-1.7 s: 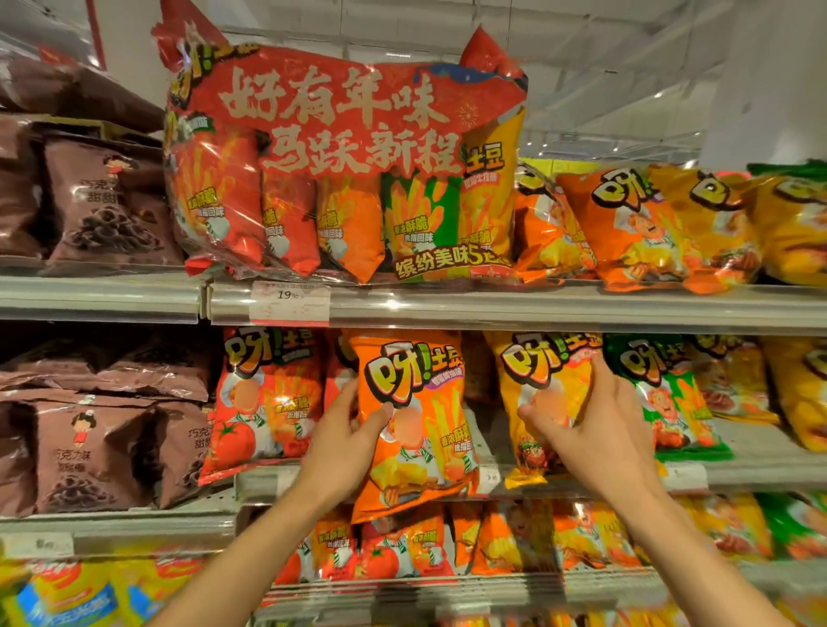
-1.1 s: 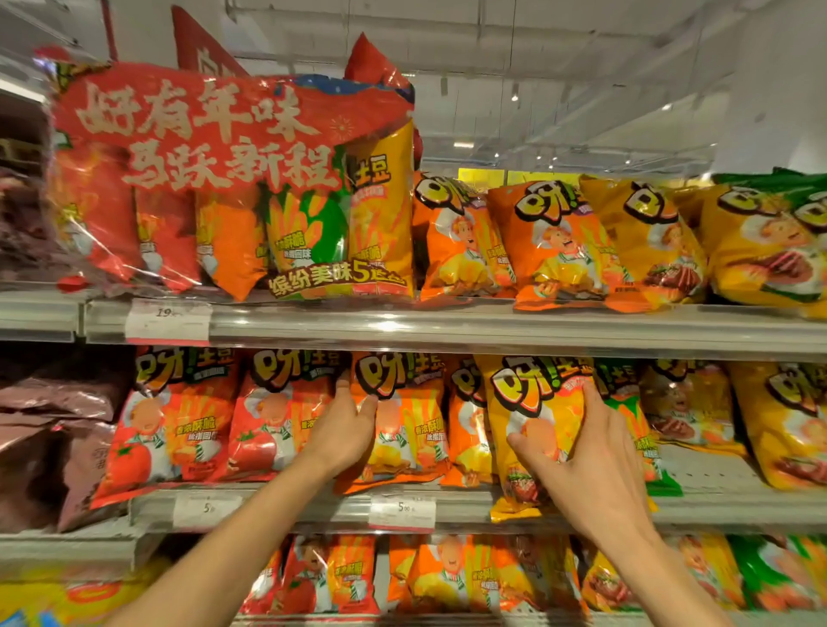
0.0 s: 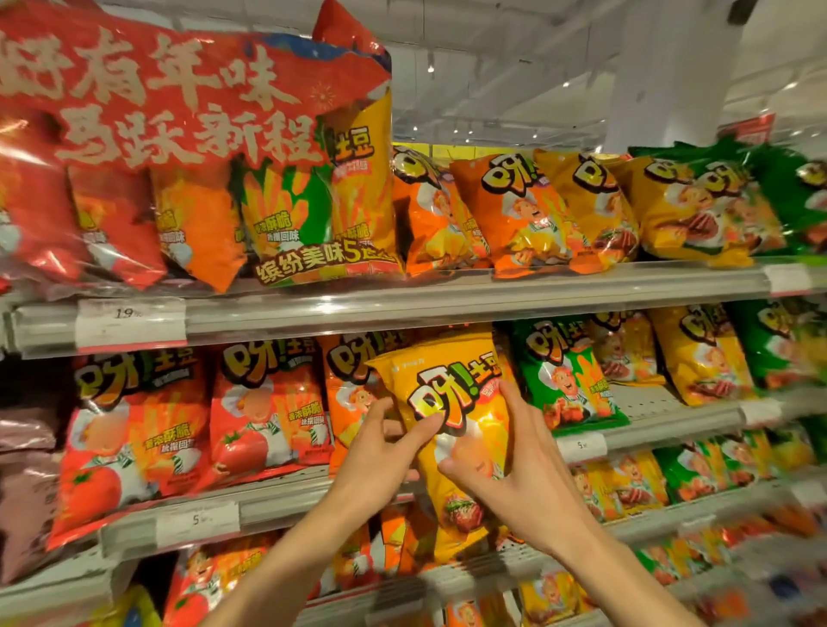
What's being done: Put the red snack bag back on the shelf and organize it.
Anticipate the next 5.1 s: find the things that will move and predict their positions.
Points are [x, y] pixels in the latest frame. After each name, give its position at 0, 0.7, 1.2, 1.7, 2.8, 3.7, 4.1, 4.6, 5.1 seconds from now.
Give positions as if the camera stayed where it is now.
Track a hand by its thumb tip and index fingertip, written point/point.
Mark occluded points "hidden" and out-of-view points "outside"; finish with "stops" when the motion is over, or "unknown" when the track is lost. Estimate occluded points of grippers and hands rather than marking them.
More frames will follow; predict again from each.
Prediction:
yellow potato snack bag: [459, 433] [636, 437] [593, 403] [526, 401] [546, 372] [564, 372] stops
green potato snack bag: [566, 375] [566, 375] [579, 368] [592, 362] [710, 361] [701, 367] [791, 363] outside outside
yellow potato snack bag: [700, 353] [700, 353] [700, 353] [700, 353] [700, 353] [700, 353] [694, 353] [687, 354] [683, 357]
left hand: [439, 417]/[411, 400] [643, 417]/[595, 402] [593, 378]/[554, 365] [522, 371]/[484, 356] [547, 341]/[523, 342] [617, 380]/[593, 346] [704, 374]/[679, 343] [747, 362]/[702, 329] [729, 362]/[691, 324]
right hand: [447, 467]/[506, 373] [689, 467]/[700, 380] [644, 410]/[646, 343] [573, 359]/[588, 356] [691, 347]/[703, 350] [697, 351]/[698, 347] [796, 353]/[778, 348] outside outside/[819, 342]

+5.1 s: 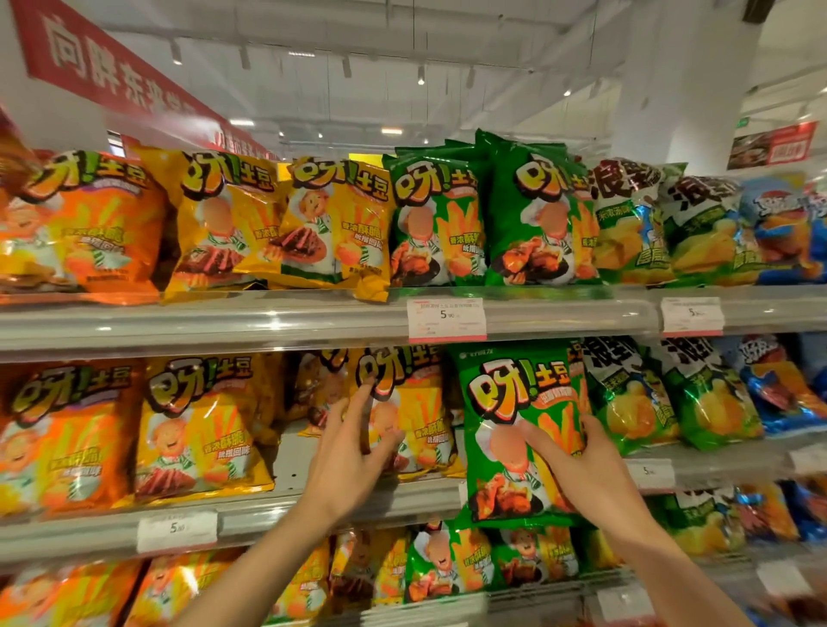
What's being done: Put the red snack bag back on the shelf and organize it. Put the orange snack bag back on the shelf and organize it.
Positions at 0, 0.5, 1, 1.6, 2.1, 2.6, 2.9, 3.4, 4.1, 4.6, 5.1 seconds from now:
green potato snack bag: [523, 433] [448, 412] [432, 406] [436, 406] [436, 406] [436, 406] [436, 406] hidden hidden hidden hidden
yellow potato snack bag: [403, 411] [335, 419] [331, 416] [335, 416] [335, 416] [335, 416] [335, 416] hidden hidden hidden hidden
left hand: [400, 427]/[369, 372] [320, 437]/[296, 380] [342, 453]/[329, 393] [357, 451]/[340, 394] [358, 451]/[335, 393] [233, 515]/[213, 441] outside outside outside outside outside
right hand: [522, 421]/[550, 406] [447, 395]/[477, 388] [416, 414]/[453, 372] [409, 436]/[435, 384] [413, 434]/[441, 387] [298, 502]/[336, 425] [55, 609]/[141, 515] outside outside outside outside

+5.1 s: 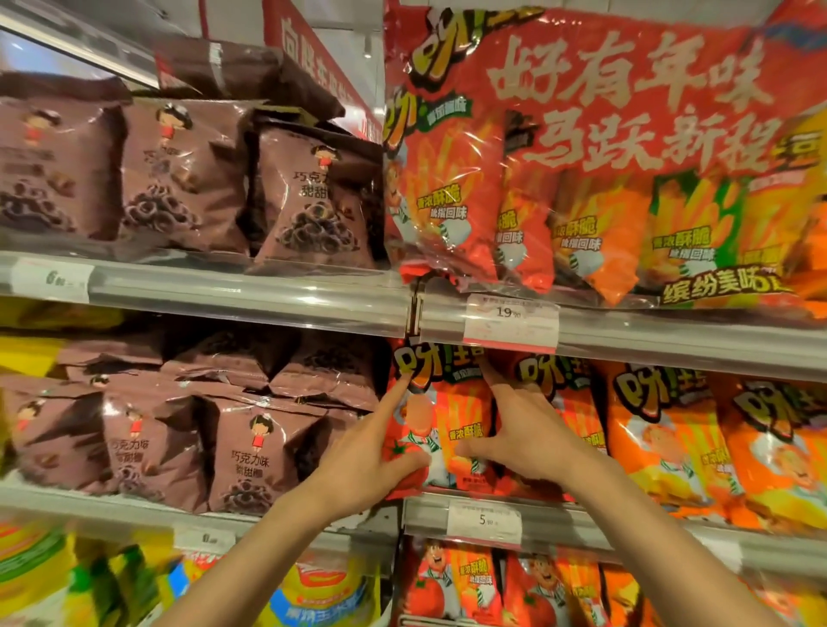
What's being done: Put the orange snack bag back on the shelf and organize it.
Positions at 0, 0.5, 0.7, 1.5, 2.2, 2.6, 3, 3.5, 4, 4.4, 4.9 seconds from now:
left hand: [430, 452]/[410, 369] [435, 454]/[405, 363] [427, 430]/[404, 362] [438, 434]/[416, 329] [470, 449]/[452, 376] [542, 459]/[511, 397] [554, 465]/[534, 372] [550, 469]/[540, 354] [486, 412]/[465, 374] [487, 416]/[470, 369] [495, 418]/[478, 370]
right hand: [450, 446]/[482, 383] [446, 457]/[479, 372] [450, 459]/[475, 366] [451, 459]/[477, 371] [526, 427]/[540, 383] [619, 439]/[616, 391] [602, 440]/[602, 382] [575, 458]/[589, 370] [530, 421]/[541, 380] [527, 423]/[540, 388] [532, 419]/[556, 397]

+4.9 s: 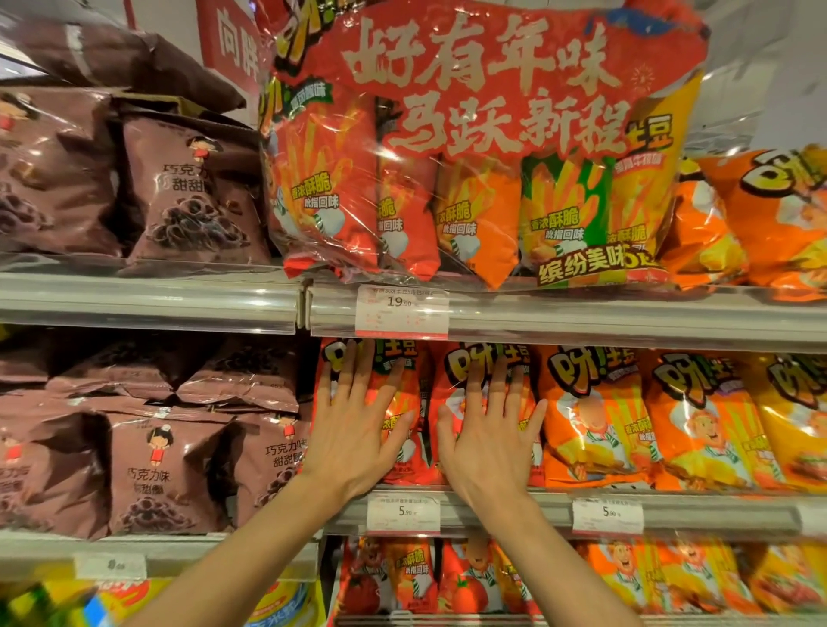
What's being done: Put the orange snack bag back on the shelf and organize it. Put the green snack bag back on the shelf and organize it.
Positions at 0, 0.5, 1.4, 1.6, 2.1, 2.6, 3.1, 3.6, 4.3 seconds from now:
left hand: [410, 409]/[395, 362] [477, 428]/[466, 388] [627, 431]/[560, 389] [631, 433]/[564, 382] [559, 399]/[528, 367] [530, 407]/[490, 376] [618, 435]/[602, 395] [647, 417]/[618, 369] [701, 412]/[661, 378]
right hand: [447, 406]/[476, 383] [560, 404]/[586, 377] [624, 433]/[625, 387] [631, 434]/[635, 379] [603, 405]/[608, 375] [556, 409]/[570, 399] [678, 403]/[679, 384] [701, 432]/[674, 385] [765, 411]/[756, 376]

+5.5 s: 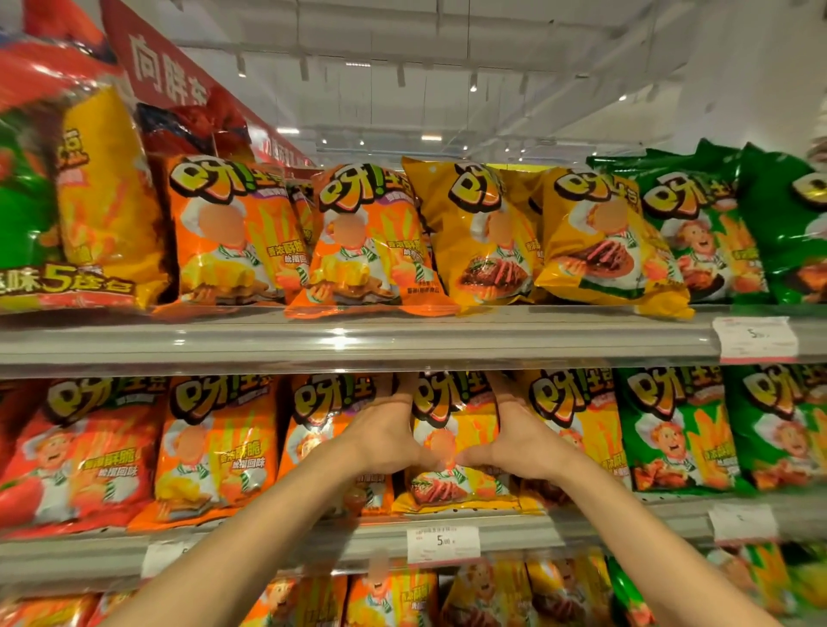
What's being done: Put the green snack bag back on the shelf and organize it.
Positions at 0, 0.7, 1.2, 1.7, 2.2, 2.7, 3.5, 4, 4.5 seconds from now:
yellow potato snack bag: [578, 427] [578, 427] [578, 427] [565, 437] stops
left hand: [449, 465]/[414, 400] [374, 434]/[361, 408] [419, 443]/[407, 407] [586, 452]/[538, 378] [588, 449]/[570, 406] [501, 426]/[481, 393] [534, 434]/[505, 399] [702, 435]/[652, 379] [712, 436]/[649, 382]
right hand: [450, 459]/[477, 398] [411, 432]/[434, 410] [478, 429]/[494, 395] [592, 465]/[597, 389] [599, 464]/[596, 377] [564, 432]/[566, 401] [590, 435]/[591, 385] [729, 427]/[733, 367] [711, 447]/[704, 365]

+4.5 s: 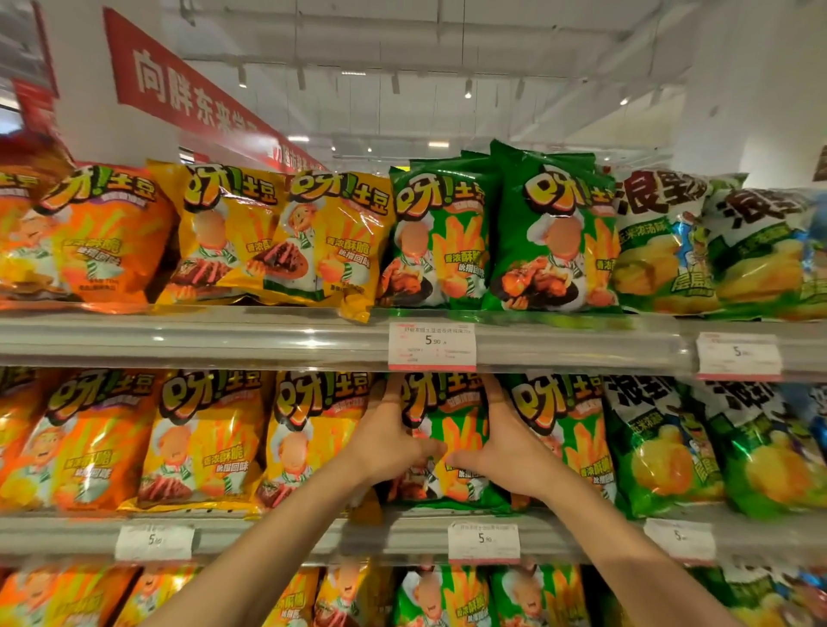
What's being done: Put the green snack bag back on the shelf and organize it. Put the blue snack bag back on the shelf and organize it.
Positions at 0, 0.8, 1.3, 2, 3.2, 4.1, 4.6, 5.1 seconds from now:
left hand: [448, 448]/[413, 389] [355, 430]/[348, 390] [361, 431]/[351, 399] [568, 439]/[531, 369] [481, 436]/[471, 393] [696, 458]/[668, 403] [682, 436]/[637, 380] [682, 442]/[647, 382]
right hand: [443, 459]/[471, 374] [403, 431]/[424, 384] [429, 427]/[444, 381] [588, 449]/[600, 369] [541, 432]/[553, 382] [723, 436]/[720, 418] [732, 449]/[713, 418] [703, 441]/[679, 382]

